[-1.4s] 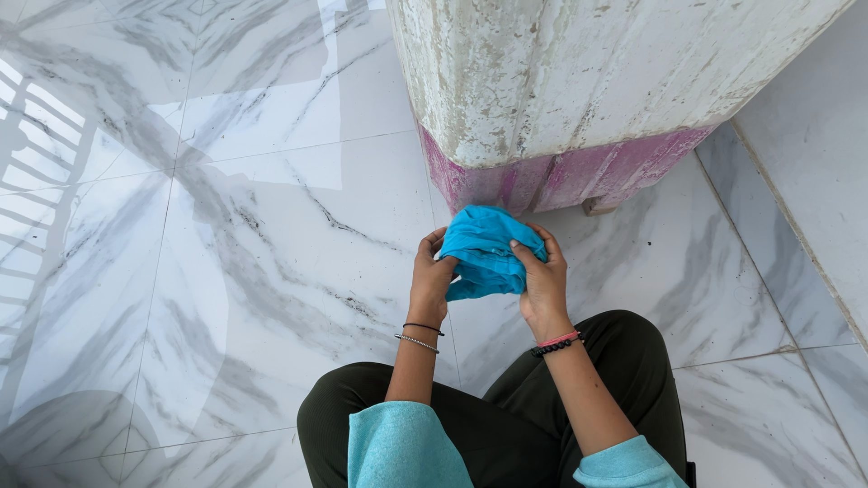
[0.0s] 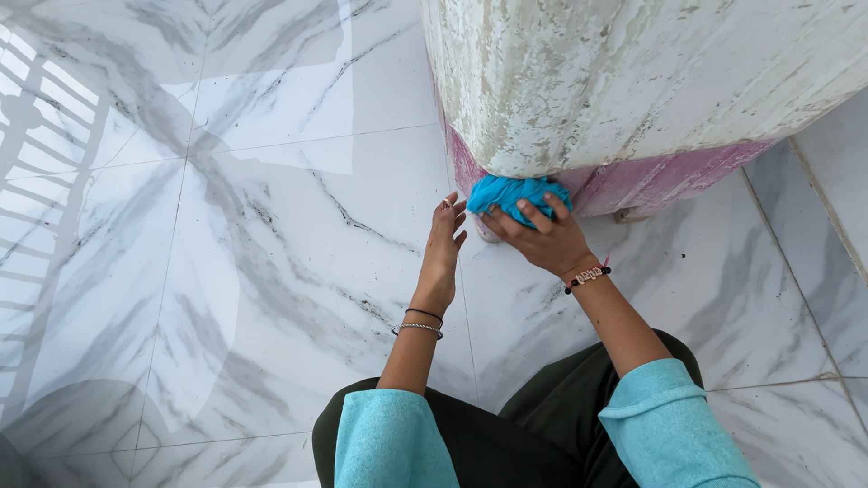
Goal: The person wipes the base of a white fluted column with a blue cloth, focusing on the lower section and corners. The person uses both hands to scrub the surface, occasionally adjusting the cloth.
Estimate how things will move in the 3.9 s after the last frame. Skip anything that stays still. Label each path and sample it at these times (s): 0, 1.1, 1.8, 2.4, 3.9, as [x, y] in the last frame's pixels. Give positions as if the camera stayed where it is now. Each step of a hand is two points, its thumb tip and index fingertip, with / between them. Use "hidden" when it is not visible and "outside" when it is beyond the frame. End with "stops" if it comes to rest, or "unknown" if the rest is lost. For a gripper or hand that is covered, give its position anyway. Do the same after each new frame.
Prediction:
blue cloth: [517, 197] [464, 167] [482, 191] [544, 195] [795, 142]
left hand: [447, 210]/[455, 194] [404, 212]/[425, 203] [438, 213]/[446, 197] [508, 279]/[496, 244] [593, 201]/[606, 134]
right hand: [505, 224]/[483, 214] [451, 195]/[452, 171] [467, 232]/[455, 219] [554, 220]/[528, 209] [754, 179]/[835, 135]

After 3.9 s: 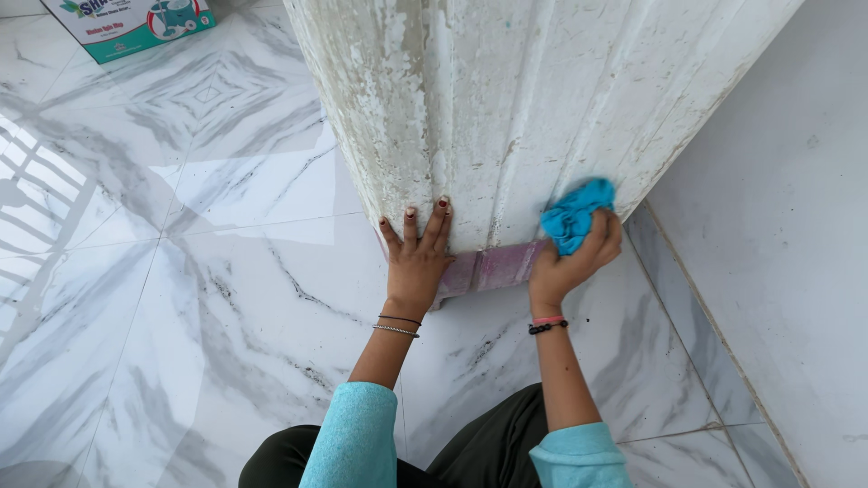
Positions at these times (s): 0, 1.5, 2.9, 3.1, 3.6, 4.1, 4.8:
blue cloth: [576, 214] [447, 262] [471, 269] [468, 273] [474, 272] [480, 281] [538, 247]
left hand: [456, 259]/[450, 207] [422, 309]/[409, 268] [448, 311]/[450, 275] [447, 307]/[451, 274] [447, 315]/[455, 284] [452, 323]/[460, 292] [494, 309]/[503, 278]
right hand: [560, 241]/[595, 210] [457, 278]/[440, 262] [469, 273]/[479, 252] [469, 273]/[475, 248] [473, 288]/[475, 261] [481, 295]/[482, 272] [524, 253]/[551, 242]

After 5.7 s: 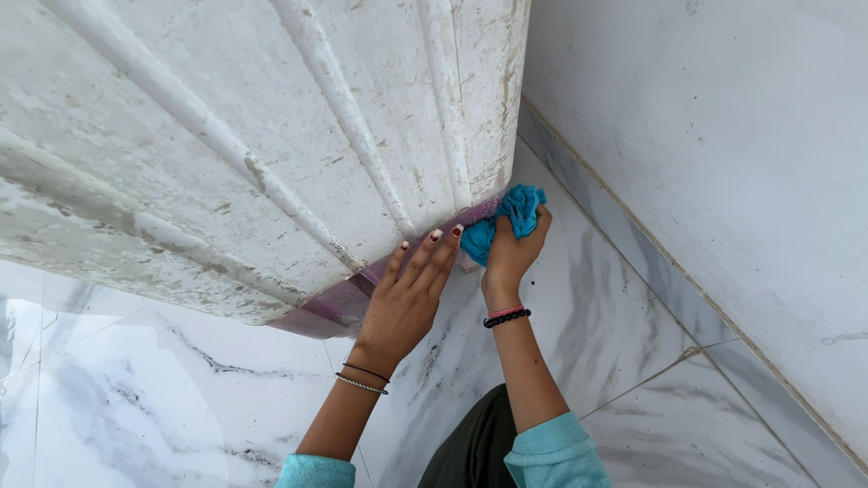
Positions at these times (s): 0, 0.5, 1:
blue cloth: [505, 220] [522, 172] [493, 163]
left hand: [429, 283]/[452, 241] [414, 228]/[427, 183] [423, 225]/[436, 180]
right hand: [503, 217]/[527, 197] [516, 169]/[538, 139] [469, 185]/[460, 179]

